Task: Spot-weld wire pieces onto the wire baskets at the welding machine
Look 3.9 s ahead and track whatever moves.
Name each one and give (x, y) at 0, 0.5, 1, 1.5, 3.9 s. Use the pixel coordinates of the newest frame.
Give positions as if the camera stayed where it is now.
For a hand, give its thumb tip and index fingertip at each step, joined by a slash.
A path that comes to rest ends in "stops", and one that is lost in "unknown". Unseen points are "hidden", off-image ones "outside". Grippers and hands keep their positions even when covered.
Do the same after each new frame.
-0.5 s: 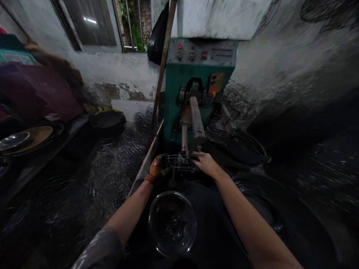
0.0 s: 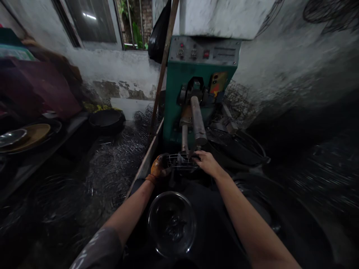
oval wire basket: (181, 161) (191, 160) (181, 163) (179, 162) (185, 162)
left hand: (172, 166)/(167, 155) (180, 168)/(178, 151) (171, 166)/(167, 156) (172, 165)/(166, 156) (172, 168)/(165, 153)
right hand: (193, 158)/(188, 155) (206, 164)/(202, 158) (196, 162)/(192, 158) (195, 160)/(191, 156) (216, 161)/(213, 155)

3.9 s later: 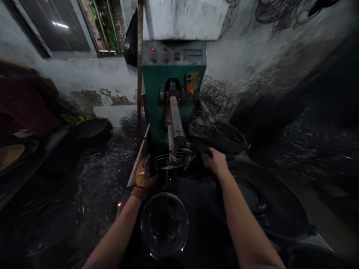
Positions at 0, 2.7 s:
right hand: (201, 155)/(198, 150) (180, 155)/(176, 149)

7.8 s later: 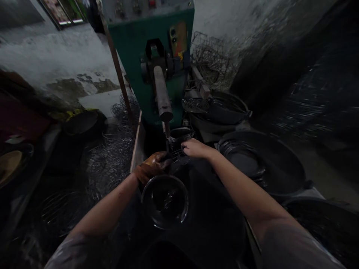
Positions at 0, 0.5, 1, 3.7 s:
oval wire basket: (177, 148) (176, 149) (171, 144) (174, 145)
right hand: (185, 149)/(181, 151) (182, 154)/(180, 154) (176, 138)/(176, 140) (186, 147)/(186, 148)

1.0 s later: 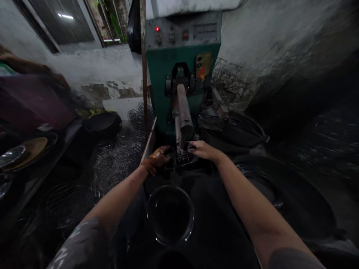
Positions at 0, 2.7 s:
right hand: (189, 151)/(188, 152) (197, 161)/(197, 162)

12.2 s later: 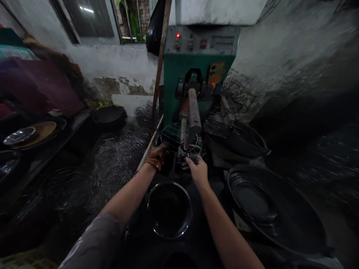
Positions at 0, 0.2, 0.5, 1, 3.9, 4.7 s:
right hand: (186, 157)/(188, 159) (184, 157)/(186, 160) (184, 156)/(186, 159) (185, 152)/(185, 155) (181, 165)/(181, 167) (183, 158)/(184, 161)

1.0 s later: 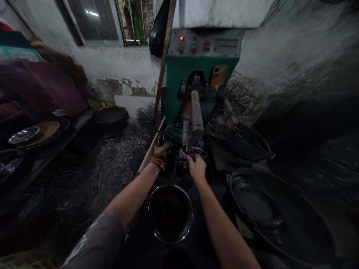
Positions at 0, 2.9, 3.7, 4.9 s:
left hand: (172, 142)/(164, 142) (168, 149)/(164, 152) (169, 145)/(166, 148) unknown
right hand: (187, 155)/(187, 157) (183, 168)/(183, 170) (184, 161)/(185, 163) (169, 207)/(168, 204)

